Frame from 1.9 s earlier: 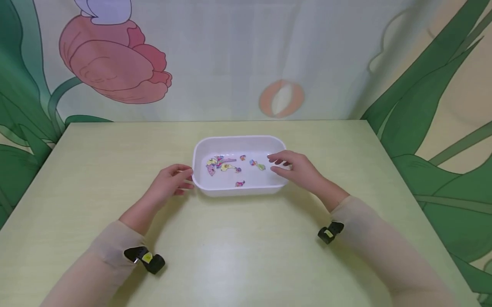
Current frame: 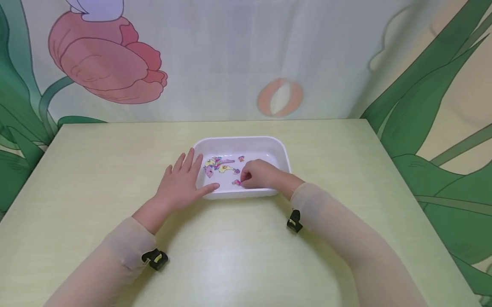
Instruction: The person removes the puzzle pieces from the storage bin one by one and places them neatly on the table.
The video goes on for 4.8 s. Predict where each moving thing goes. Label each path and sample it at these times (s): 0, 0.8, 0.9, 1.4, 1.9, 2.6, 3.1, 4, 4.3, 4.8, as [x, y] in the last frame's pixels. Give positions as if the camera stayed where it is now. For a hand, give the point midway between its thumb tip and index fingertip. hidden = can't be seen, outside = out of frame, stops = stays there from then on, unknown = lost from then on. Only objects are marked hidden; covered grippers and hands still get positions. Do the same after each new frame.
pink and purple puzzle piece: [238, 182] [255, 169] [259, 168] [271, 162] [283, 159] [298, 156] [296, 160] stops
right hand: [243, 182] [258, 171] [262, 169] [274, 165] [285, 162] [296, 159] [295, 161] [295, 149] [284, 148] [263, 154]

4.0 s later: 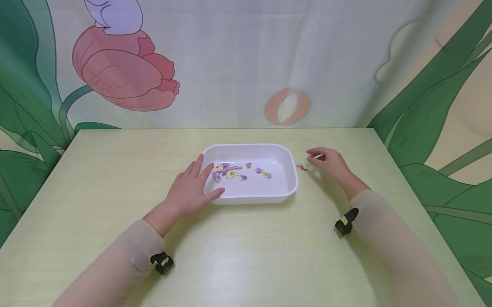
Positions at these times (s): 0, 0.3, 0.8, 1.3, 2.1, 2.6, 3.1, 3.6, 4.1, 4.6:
yellow-green puzzle piece: [267, 175] [267, 175] [267, 175] [267, 175] [263, 173] [255, 177] [252, 177] [248, 174] [246, 175] [248, 168]
right hand: [302, 156] [291, 154] [270, 160] [262, 168] [265, 173] [253, 176] [253, 178] [248, 173] [248, 173] [249, 170]

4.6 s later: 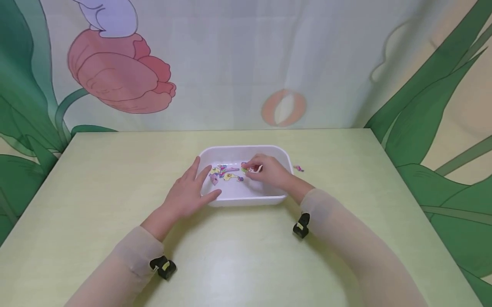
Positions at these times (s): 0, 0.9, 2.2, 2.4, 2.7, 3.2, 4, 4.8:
yellow-green puzzle piece: [245, 170] [270, 167] [299, 165] [304, 164] [310, 166] stops
right hand: [246, 171] [268, 168] [295, 165] [299, 165] [304, 165] [306, 166] [307, 164] [276, 157]

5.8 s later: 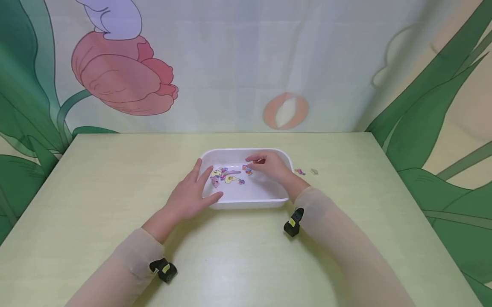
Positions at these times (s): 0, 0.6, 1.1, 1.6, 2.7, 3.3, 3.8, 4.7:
blue, pink and purple puzzle piece: [248, 171] [250, 171] [249, 172] [245, 169] [277, 168] [286, 169] [298, 168] [322, 170]
right hand: [248, 163] [250, 171] [249, 174] [245, 171] [274, 170] [283, 170] [293, 169] [315, 171]

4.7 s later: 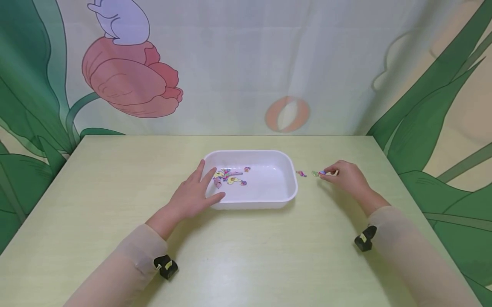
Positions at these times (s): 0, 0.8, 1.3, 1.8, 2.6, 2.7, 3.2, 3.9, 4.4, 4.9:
right hand: [316, 173] [321, 173] [320, 170] [307, 160] [264, 162] [261, 162] [249, 162] [250, 174] stops

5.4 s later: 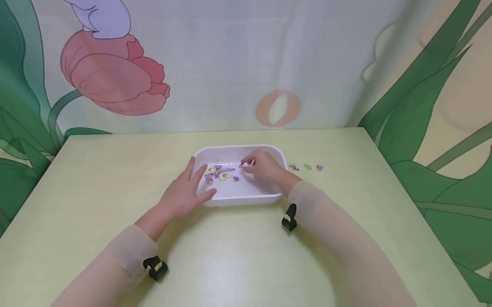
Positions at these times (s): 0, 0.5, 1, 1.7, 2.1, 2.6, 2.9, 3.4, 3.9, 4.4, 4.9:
small orange and purple puzzle piece: [241, 165] [252, 162] [267, 161] [282, 165] [287, 165] [294, 164] [301, 163] [310, 164] [319, 163] [328, 166] [330, 168]
right hand: [242, 166] [252, 162] [266, 162] [279, 164] [284, 165] [291, 164] [298, 163] [305, 164] [313, 164] [321, 164] [323, 165]

